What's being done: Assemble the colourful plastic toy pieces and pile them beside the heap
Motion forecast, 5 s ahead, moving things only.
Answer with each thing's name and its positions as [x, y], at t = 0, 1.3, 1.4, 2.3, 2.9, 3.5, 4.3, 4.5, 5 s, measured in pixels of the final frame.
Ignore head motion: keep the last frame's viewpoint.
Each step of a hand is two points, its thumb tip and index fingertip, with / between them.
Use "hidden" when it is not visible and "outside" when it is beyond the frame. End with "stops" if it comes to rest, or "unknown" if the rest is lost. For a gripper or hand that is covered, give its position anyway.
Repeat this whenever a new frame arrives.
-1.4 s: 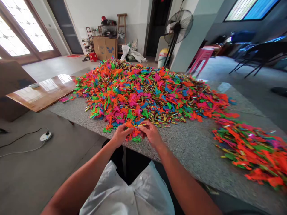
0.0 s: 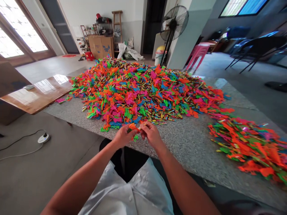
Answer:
pink plastic toy gun: hidden [127, 128] [127, 129] [126, 123] [132, 125] [133, 128] [193, 117] [242, 119] hidden
blue plastic toy gun: hidden hidden hidden hidden hidden hidden [116, 125] [116, 125] [123, 119]
left hand: [137, 130]/[135, 132] [128, 134]/[124, 129] [127, 134]/[124, 129] [131, 124]/[130, 127] [136, 128]/[134, 131] [137, 130]/[136, 133] [115, 127]/[115, 123] [114, 129]/[113, 122] [120, 121]/[121, 120]
right hand: [141, 124]/[142, 128] [141, 128]/[139, 127] [137, 127]/[134, 126] [139, 127]/[140, 126] [141, 127]/[140, 127] [141, 128]/[140, 128] [194, 122]/[192, 122] [181, 120]/[178, 119] [133, 125]/[131, 124]

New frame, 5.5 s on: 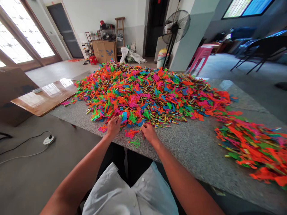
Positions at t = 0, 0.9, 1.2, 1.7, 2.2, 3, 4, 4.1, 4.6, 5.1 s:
blue plastic toy gun: [124, 117] [135, 122] [137, 124] [139, 126] [141, 127] [148, 132] [229, 131] stops
small gold tube: hidden [142, 127] [142, 128] [144, 129] [145, 131] [152, 135] hidden hidden hidden hidden
blue plastic toy gun: hidden hidden hidden hidden hidden [127, 126] [123, 122] [123, 123] [129, 125] [134, 126]
left hand: [121, 118]/[122, 119] [136, 126]/[133, 129] [138, 127]/[135, 131] [139, 129]/[136, 133] [141, 130]/[137, 137] [148, 137]/[145, 142] [126, 124]/[123, 123] [126, 123]/[124, 124] [132, 124]/[130, 126] [136, 126]/[134, 127]
right hand: [140, 128]/[141, 129] [144, 126]/[143, 126] [145, 127]/[144, 129] [147, 127]/[146, 129] [147, 127]/[146, 131] [152, 131]/[152, 136] [151, 123]/[150, 122] [150, 123]/[151, 122] [142, 127]/[143, 128] [141, 131]/[140, 130]

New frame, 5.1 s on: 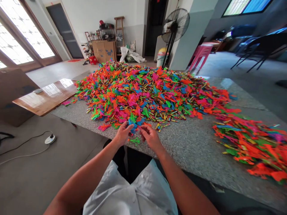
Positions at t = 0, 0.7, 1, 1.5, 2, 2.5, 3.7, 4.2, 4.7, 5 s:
red-orange plastic toy gun: [104, 127] [104, 127] [104, 127] [104, 127] [111, 127] [122, 126] [130, 126] [221, 113] hidden hidden
small gold tube: hidden hidden hidden hidden hidden [139, 131] [137, 137] [223, 123] hidden hidden
left hand: [135, 124]/[133, 125] [135, 125]/[133, 126] [138, 127]/[137, 129] [106, 128]/[103, 124] unknown
right hand: [140, 129]/[139, 128] [140, 132]/[139, 131] [141, 135]/[141, 134] [189, 124]/[188, 123] [167, 127]/[166, 126] [141, 134]/[141, 131] [137, 139]/[136, 138] [207, 125]/[206, 125] [159, 128]/[161, 127] [161, 131]/[161, 130]

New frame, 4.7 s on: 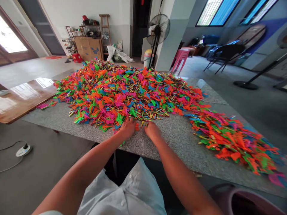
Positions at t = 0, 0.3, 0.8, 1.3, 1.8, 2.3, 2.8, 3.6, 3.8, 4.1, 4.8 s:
orange plastic toy gun: [137, 127] [138, 128] [137, 130] [135, 131] [135, 131] [136, 133] [134, 133] [203, 115] hidden hidden hidden
blue plastic toy gun: hidden hidden hidden hidden hidden hidden hidden [137, 130] [136, 130] [128, 127] [127, 126]
small gold tube: hidden hidden hidden hidden hidden hidden hidden [143, 124] [143, 123] [141, 124] [136, 126]
left hand: [134, 127]/[136, 123] [137, 130]/[137, 124] [135, 128]/[136, 127] [134, 128]/[135, 129] [135, 128]/[135, 129] [136, 130]/[136, 130] [134, 130]/[134, 131] [138, 135]/[136, 129] [137, 133]/[136, 130] [133, 129]/[129, 127] [132, 129]/[129, 131]
right hand: [146, 126]/[148, 125] [148, 129]/[148, 128] [143, 129]/[143, 128] [142, 129]/[141, 128] [143, 128]/[141, 129] [143, 129]/[143, 134] [141, 131]/[143, 137] [160, 122]/[159, 124] [142, 125]/[143, 127] [141, 126]/[142, 129] [136, 126]/[136, 126]

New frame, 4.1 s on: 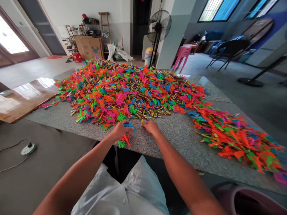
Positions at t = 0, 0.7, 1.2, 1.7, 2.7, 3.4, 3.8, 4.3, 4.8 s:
blue plastic toy gun: [129, 125] [128, 124] [130, 125] [132, 131] hidden hidden hidden hidden hidden
small gold tube: [142, 122] [137, 124] [138, 126] [138, 128] hidden hidden hidden hidden hidden
red-orange plastic toy gun: [126, 139] [126, 139] [126, 139] [126, 134] [126, 129] [127, 122] [128, 121] [127, 121] [130, 122]
left hand: [134, 128]/[130, 126] [133, 128]/[130, 130] [134, 129]/[129, 132] [136, 137]/[131, 139] [126, 131]/[126, 125] [130, 123]/[128, 120] [131, 121]/[128, 123] [131, 121]/[128, 123] [134, 122]/[130, 124]
right hand: [142, 125]/[143, 128] [137, 124]/[138, 124] [140, 126]/[138, 125] [138, 130]/[136, 129] [141, 126]/[138, 123] [141, 126]/[142, 125] [138, 127]/[139, 126] [138, 128]/[138, 127] [137, 130]/[135, 128]

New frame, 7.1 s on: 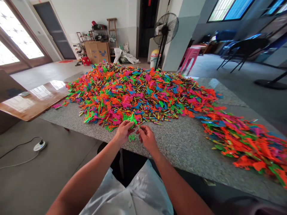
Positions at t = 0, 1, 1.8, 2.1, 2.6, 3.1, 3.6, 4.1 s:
green plastic toy gun: [132, 119] [134, 121] [143, 130] [217, 111] hidden hidden hidden hidden
small metallic tube: [138, 128] [140, 128] [149, 135] [215, 120] hidden hidden hidden hidden
green plastic toy gun: hidden hidden hidden [128, 119] [128, 119] [128, 120] [128, 121] [131, 130]
left hand: [135, 122]/[130, 123] [137, 122]/[132, 123] [140, 128]/[137, 128] [120, 120]/[119, 114] [125, 120]/[126, 113] [129, 128]/[136, 122] [130, 125]/[128, 124] [131, 126]/[129, 126]
right hand: [139, 128]/[139, 128] [141, 130]/[141, 129] [151, 135]/[151, 136] [201, 123]/[197, 123] [139, 129]/[137, 125] [137, 126]/[137, 120] [140, 129]/[140, 127] [142, 125]/[141, 125]

